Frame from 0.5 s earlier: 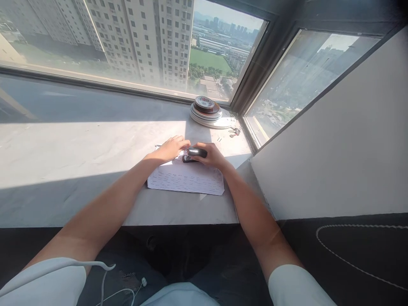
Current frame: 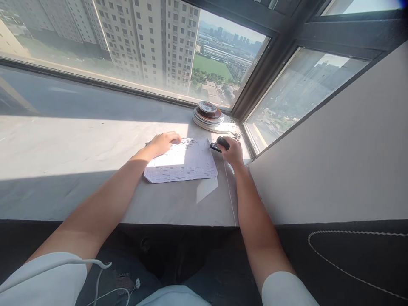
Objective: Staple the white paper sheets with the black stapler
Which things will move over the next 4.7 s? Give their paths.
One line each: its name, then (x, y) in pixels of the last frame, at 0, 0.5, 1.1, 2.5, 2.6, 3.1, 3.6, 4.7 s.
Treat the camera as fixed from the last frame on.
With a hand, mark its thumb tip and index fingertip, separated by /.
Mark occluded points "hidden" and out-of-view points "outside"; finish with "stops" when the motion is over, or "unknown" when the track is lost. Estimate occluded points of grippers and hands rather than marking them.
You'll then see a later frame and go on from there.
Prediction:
black stapler: (220, 144) (217, 151) (223, 151) (212, 152) (212, 152) (212, 152) (219, 153) (219, 152)
right hand: (219, 143)/(219, 141) (215, 152)/(215, 148) (217, 152)/(216, 148) (212, 144)/(215, 153) (212, 144)/(215, 154) (211, 144)/(212, 155) (211, 145)/(211, 155) (208, 148)/(209, 155)

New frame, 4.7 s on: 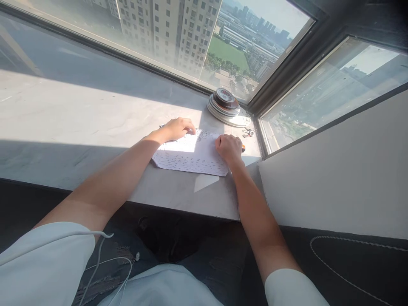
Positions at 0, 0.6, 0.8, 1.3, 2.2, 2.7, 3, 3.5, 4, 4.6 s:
black stapler: (230, 145) (227, 143) (226, 142) (233, 144) (225, 144) (224, 143) (231, 147) (230, 140) (236, 141) (239, 139)
right hand: (219, 139)/(219, 146) (222, 137)/(220, 145) (225, 135)/(223, 144) (234, 134)/(233, 144) (224, 136)/(225, 146) (222, 137)/(222, 146) (219, 138)/(218, 143) (224, 134)/(225, 143) (236, 132)/(234, 141) (247, 130)/(239, 140)

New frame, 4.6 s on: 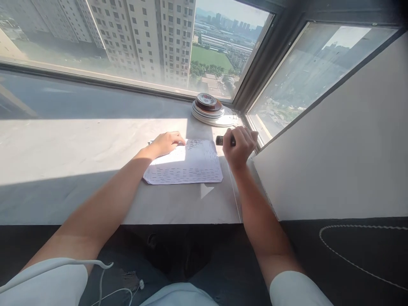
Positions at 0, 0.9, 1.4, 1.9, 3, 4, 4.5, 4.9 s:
black stapler: (226, 140) (213, 161) (222, 158) (215, 160) (126, 154) (187, 160) stops
white paper sheets: (184, 163) (207, 170) (211, 171) (205, 172) (113, 171) (183, 173) stops
left hand: (176, 144)/(186, 147) (166, 128)/(170, 131) (163, 128)/(168, 130) (161, 128)/(166, 128) (71, 156)/(73, 144) (178, 135)/(179, 137) (180, 139)/(180, 144) (185, 141)/(185, 146)
right hand: (231, 130)/(226, 141) (211, 150)/(209, 157) (232, 137)/(227, 135) (224, 138)/(219, 142) (150, 135)/(151, 128) (205, 146)/(200, 143) (206, 144)/(201, 140) (196, 157)/(192, 149)

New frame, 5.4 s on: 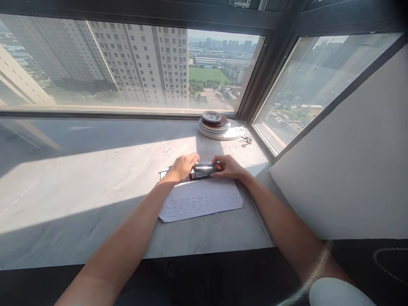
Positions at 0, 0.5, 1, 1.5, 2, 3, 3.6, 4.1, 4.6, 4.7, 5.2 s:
black stapler: (206, 171) (205, 172) (204, 173) (204, 171) (205, 172) (205, 157) (205, 177) stops
silver staple strip: (168, 150) (168, 150) (168, 150) (168, 150) (168, 150) (168, 150) (168, 150) (168, 150) (166, 150) (168, 150) (176, 147)
left hand: (198, 158)/(199, 164) (199, 158)/(200, 166) (199, 159)/(202, 168) (190, 148)/(201, 163) (187, 146)/(200, 162) (198, 158)/(198, 155) (202, 161)/(202, 155) (204, 163)/(203, 157) (170, 148)/(171, 148) (170, 153)/(171, 151) (178, 148)/(183, 146)
right hand: (212, 177)/(215, 169) (214, 172)/(216, 167) (215, 162)/(211, 165) (217, 163)/(211, 166) (211, 171)/(206, 164) (213, 162)/(203, 159) (206, 184)/(205, 176) (208, 168)/(198, 169) (230, 153)/(227, 155) (231, 154)/(228, 155) (207, 183)/(203, 174)

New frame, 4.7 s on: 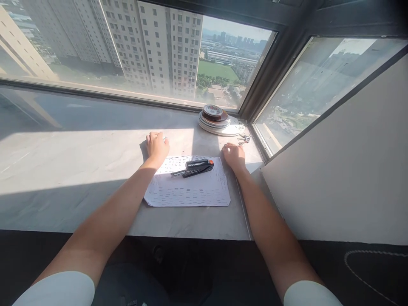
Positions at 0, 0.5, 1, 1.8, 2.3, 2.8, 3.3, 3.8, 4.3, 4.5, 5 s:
black stapler: (198, 167) (197, 167) (204, 155) (204, 153) (204, 152) (209, 154) (199, 164) (200, 166) (232, 160) (231, 160) (219, 152)
white paper sheets: (187, 183) (187, 183) (187, 183) (187, 183) (187, 183) (187, 183) (187, 183) (190, 189) (226, 179) (226, 179) (212, 171)
silver staple strip: (164, 136) (172, 135) (186, 146) (187, 151) hidden hidden hidden hidden hidden hidden hidden
left hand: (166, 139)/(167, 138) (174, 135)/(178, 134) (189, 147)/(192, 146) (192, 156)/(196, 155) (191, 155)/(195, 153) (193, 161)/(197, 154) (190, 170)/(198, 155) (169, 129)/(181, 132) (170, 128)/(178, 134) (171, 129)/(178, 135) (155, 122)/(162, 129)
right hand: (226, 148)/(223, 149) (197, 172)/(194, 163) (203, 157)/(205, 153) (203, 157)/(205, 153) (203, 157)/(205, 153) (209, 159)/(209, 152) (196, 169)/(195, 162) (198, 170)/(198, 164) (229, 166)/(229, 148) (227, 164)/(227, 147) (215, 157)/(216, 147)

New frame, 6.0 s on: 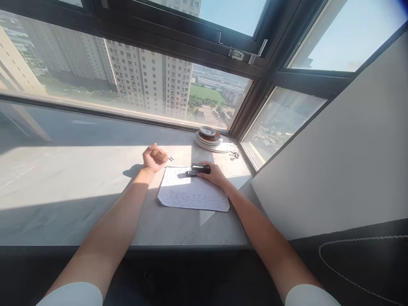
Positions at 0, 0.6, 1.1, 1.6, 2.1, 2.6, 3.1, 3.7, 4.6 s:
black stapler: (198, 171) (204, 170) (203, 170) (222, 163) (225, 165) (230, 163) (203, 179) (206, 181) (202, 181)
white paper sheets: (193, 189) (200, 191) (200, 192) (200, 189) (198, 189) (199, 188) (199, 193) (202, 191) (202, 191)
left hand: (156, 140)/(151, 156) (191, 168)/(186, 174) (192, 168)/(196, 166) (192, 167)/(195, 169) (190, 165)/(193, 167) (190, 166)/(192, 167) (195, 173)/(201, 175) unknown
right hand: (197, 174)/(198, 166) (204, 172)/(204, 163) (206, 171)/(200, 163) (227, 165)/(220, 160) (230, 168)/(223, 161) (235, 165)/(229, 160) (210, 175)/(203, 178) (207, 170)/(205, 173) (206, 169)/(209, 178)

